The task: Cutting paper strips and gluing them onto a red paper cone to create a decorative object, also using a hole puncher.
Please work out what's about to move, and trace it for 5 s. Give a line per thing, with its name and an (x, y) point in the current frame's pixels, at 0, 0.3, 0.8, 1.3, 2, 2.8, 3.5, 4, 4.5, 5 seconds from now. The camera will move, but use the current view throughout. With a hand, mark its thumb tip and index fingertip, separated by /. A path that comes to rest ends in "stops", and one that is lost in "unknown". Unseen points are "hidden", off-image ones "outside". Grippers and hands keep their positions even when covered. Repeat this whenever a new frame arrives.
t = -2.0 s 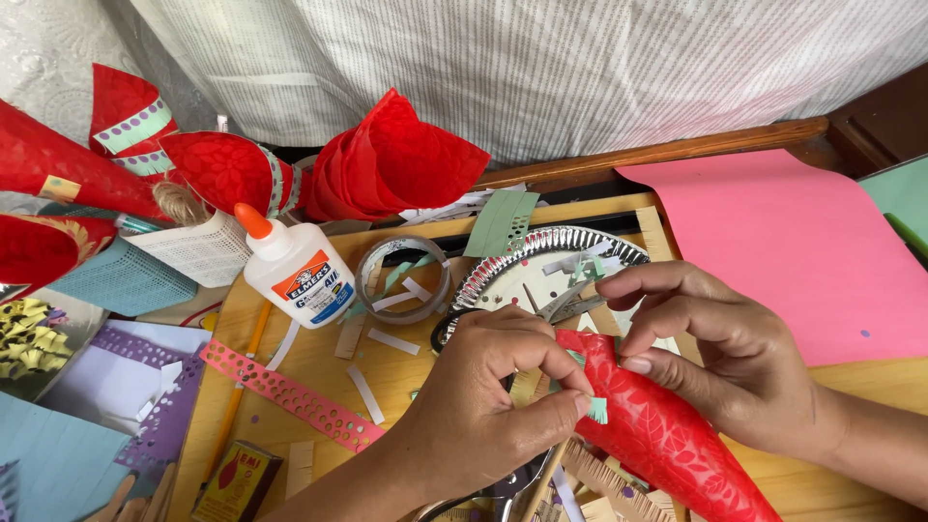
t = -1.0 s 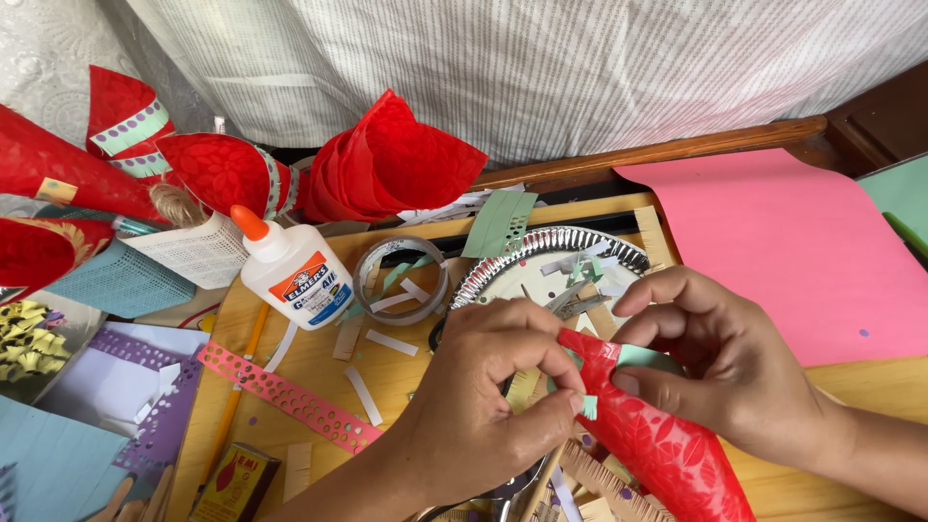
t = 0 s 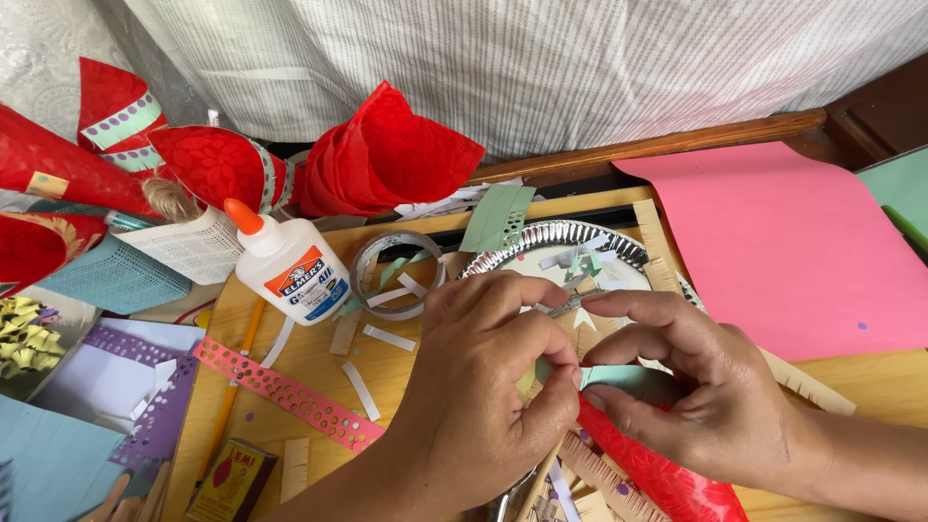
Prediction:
red paper cone with green fringe trim: (660, 467) (657, 467) (655, 466) (651, 457) (653, 453) (665, 437) (658, 445) (659, 448) (658, 447) (684, 365)
small mint green paper piece: (583, 377) (580, 377) (582, 377) (585, 378) (589, 381) (603, 357) (608, 365) (610, 363) (612, 362) (659, 262)
left hand: (562, 373)/(562, 368) (560, 371)/(558, 369) (563, 374)/(557, 371) (549, 356)/(553, 345) (581, 367)/(572, 311) (579, 374)/(570, 386) (579, 387)/(569, 404) (584, 390)/(564, 412) (581, 389)/(563, 408) (424, 265)/(425, 257)
right hand: (596, 398)/(590, 305) (593, 400)/(587, 307) (594, 405)/(591, 308) (600, 385)/(592, 288) (601, 391)/(583, 284) (618, 360)/(592, 266) (607, 373)/(569, 290) (602, 370)/(567, 293) (605, 389)/(574, 277) (663, 280)/(637, 193)

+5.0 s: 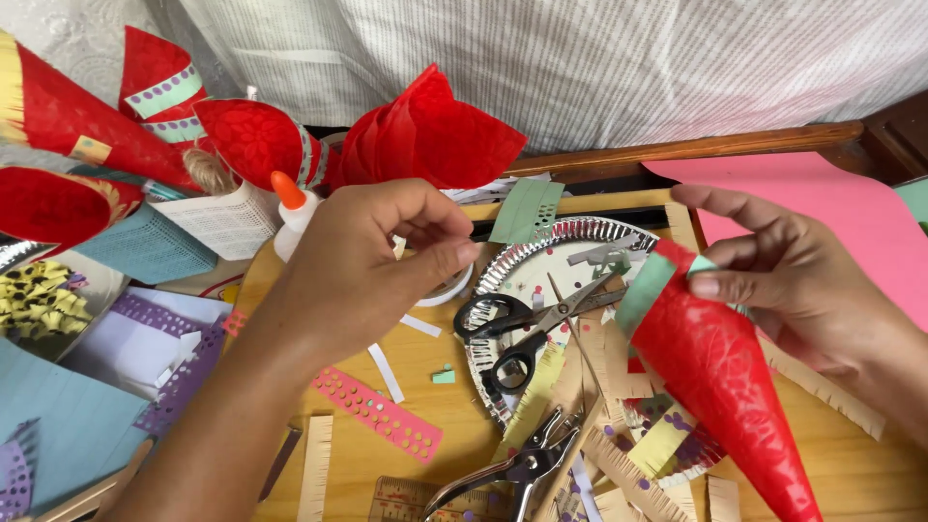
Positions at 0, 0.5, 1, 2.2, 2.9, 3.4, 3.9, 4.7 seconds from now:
red paper cone with green fringe trim: (718, 370) (712, 375) (711, 384) (689, 408) (676, 438) (686, 443) (693, 440) (697, 441)
small mint green paper piece: (699, 265) (669, 271) (660, 287) (659, 318) (615, 354) hidden hidden hidden
small mint green paper scrap: (444, 376) (444, 376) hidden (521, 306) (597, 354) (614, 355) (615, 352) (623, 350)
left hand: (473, 250)/(473, 243) (412, 369)/(429, 375) (419, 368)/(431, 387) (516, 301)/(513, 304) (587, 343)/(595, 346) (598, 352)/(598, 356) (596, 345)/(600, 352) (598, 340)/(599, 343)
right hand: (703, 283)/(680, 194) (690, 298)/(667, 205) (684, 329)/(657, 219) (682, 352)/(650, 305) (629, 386)/(605, 337) stops

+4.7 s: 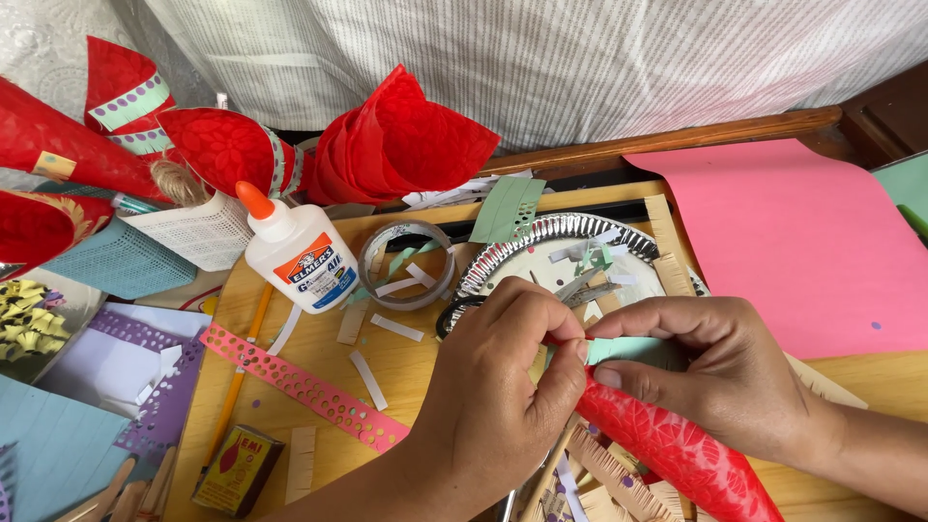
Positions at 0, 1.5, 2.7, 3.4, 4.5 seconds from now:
red paper cone with green fringe trim: (670, 439) (661, 435) (649, 431) (690, 427) (670, 433)
left hand: (567, 342)/(567, 346) (563, 347)/(561, 348) (576, 344)/(559, 337) (585, 366)/(578, 311) (600, 379)/(583, 293)
right hand: (602, 382)/(584, 338) (602, 380)/(585, 338) (605, 367)/(578, 337) (608, 347)/(602, 363) (618, 346)/(613, 362)

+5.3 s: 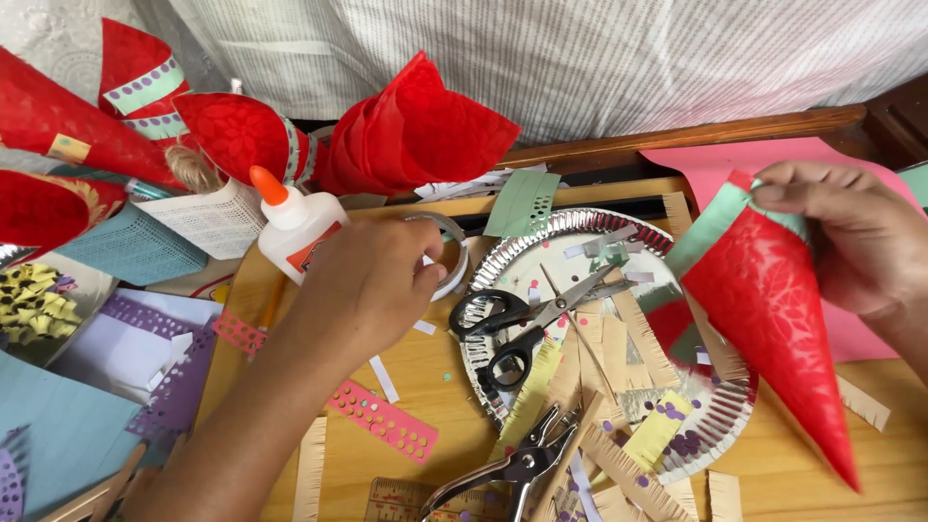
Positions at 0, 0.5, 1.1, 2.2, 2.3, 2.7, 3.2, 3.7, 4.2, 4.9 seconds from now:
red paper cone with green fringe trim: (766, 304) (827, 306) (793, 368) stops
small mint green paper scrap: (760, 188) (792, 184) (698, 293) hidden hidden hidden hidden hidden hidden hidden
mint green paper snippet with tape: (613, 254) (613, 254) (613, 254) (586, 292) (581, 294) (583, 295) (579, 292) (571, 288) (589, 278) (589, 250)
left hand: (434, 267)/(425, 270) (477, 294)/(457, 294) (496, 306)/(481, 300) (578, 312)/(576, 297) (578, 313)/(570, 273) (576, 304)/(569, 297) (574, 302)/(569, 283) (566, 299)/(565, 277) (530, 318)/(517, 311) (474, 342)/(496, 346)
right hand: (766, 199)/(756, 189) (799, 207)/(782, 189) (662, 233)/(633, 223) (597, 307)/(590, 304) (597, 312)/(592, 309) (600, 314)/(595, 310) (604, 327)/(604, 298) (604, 328)/(592, 303) (604, 290)/(603, 273) (614, 264)/(596, 238)

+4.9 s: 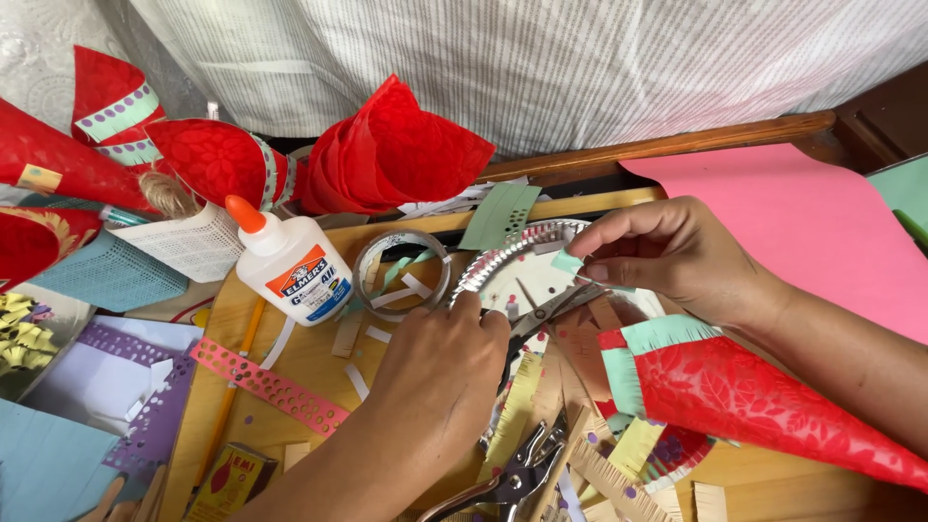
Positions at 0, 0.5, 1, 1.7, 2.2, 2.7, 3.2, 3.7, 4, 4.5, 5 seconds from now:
black-handled scissors: (525, 325) (512, 301) (525, 297) (538, 321) (538, 318) (536, 318) (536, 319) (519, 313) (485, 313) (494, 338) (513, 347)
mint green paper snippet with tape: (567, 264) (595, 236) (598, 218) (590, 257) (590, 257) (589, 255) (592, 249) (603, 263) (601, 270) (603, 271) (615, 298)
left hand: (457, 359)/(478, 362) (470, 355)/(465, 301) (482, 371)/(493, 348) (499, 383)/(496, 385) (511, 371)/(522, 371) (509, 371)/(537, 361) (507, 373)/(540, 359) (479, 388)/(461, 381) (447, 365)/(440, 330) (449, 388)/(449, 360) (477, 407)/(473, 372)
right hand: (592, 276)/(573, 251) (621, 237)/(607, 223) (637, 223)/(612, 203) (617, 289)/(581, 227) (614, 286)/(579, 225) (613, 285)/(577, 225) (613, 285)/(580, 221) (611, 285)/(611, 235) (613, 268)/(599, 257) (633, 267)/(597, 254) (625, 308)/(604, 262)

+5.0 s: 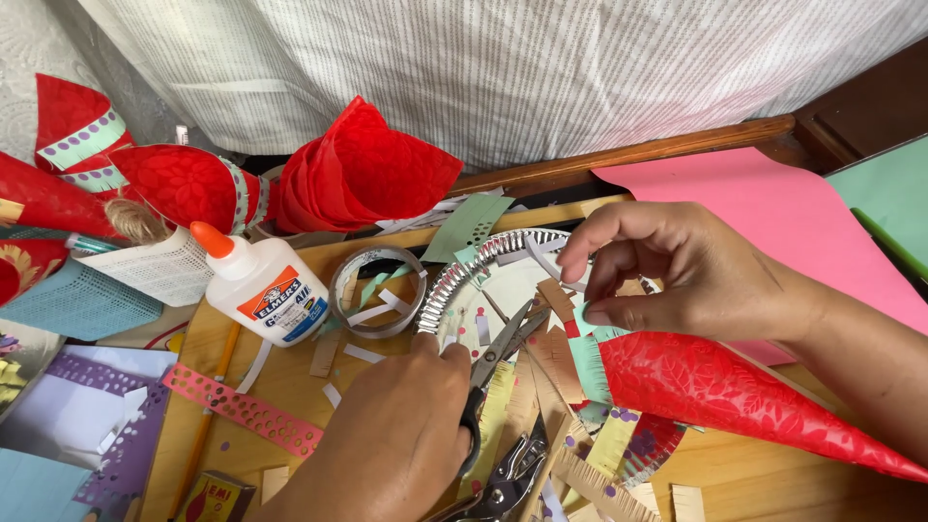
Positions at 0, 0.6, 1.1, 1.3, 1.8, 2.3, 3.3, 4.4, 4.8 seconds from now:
red paper cone with green fringe trim: (718, 384) (718, 384) (718, 384) (718, 384) (705, 379) (703, 381) (684, 359) (693, 305) (679, 294)
black-handled scissors: (487, 362) (466, 464) (466, 464) (466, 464) (466, 464) (466, 464) (466, 464) (501, 346) (435, 336)
mint green paper snippet with tape: (583, 310) (575, 348) (548, 331) (560, 341) (575, 354) (581, 352) (590, 295) (632, 205) (647, 196)
left hand: (455, 424)/(451, 388) (564, 343)/(563, 346) (548, 327)/(572, 298) (561, 343)/(560, 334) (577, 350)/(565, 350) (577, 345)/(567, 356) (558, 350)/(540, 359) (433, 424)/(461, 381) (401, 384)/(400, 334)
right hand: (593, 320)/(569, 275) (586, 353)/(554, 238) (600, 323)/(550, 203) (634, 373)/(539, 261) (611, 359)/(529, 248) (597, 358)/(523, 238) (597, 318)/(546, 193) (636, 229)/(595, 128) (647, 224)/(620, 99)

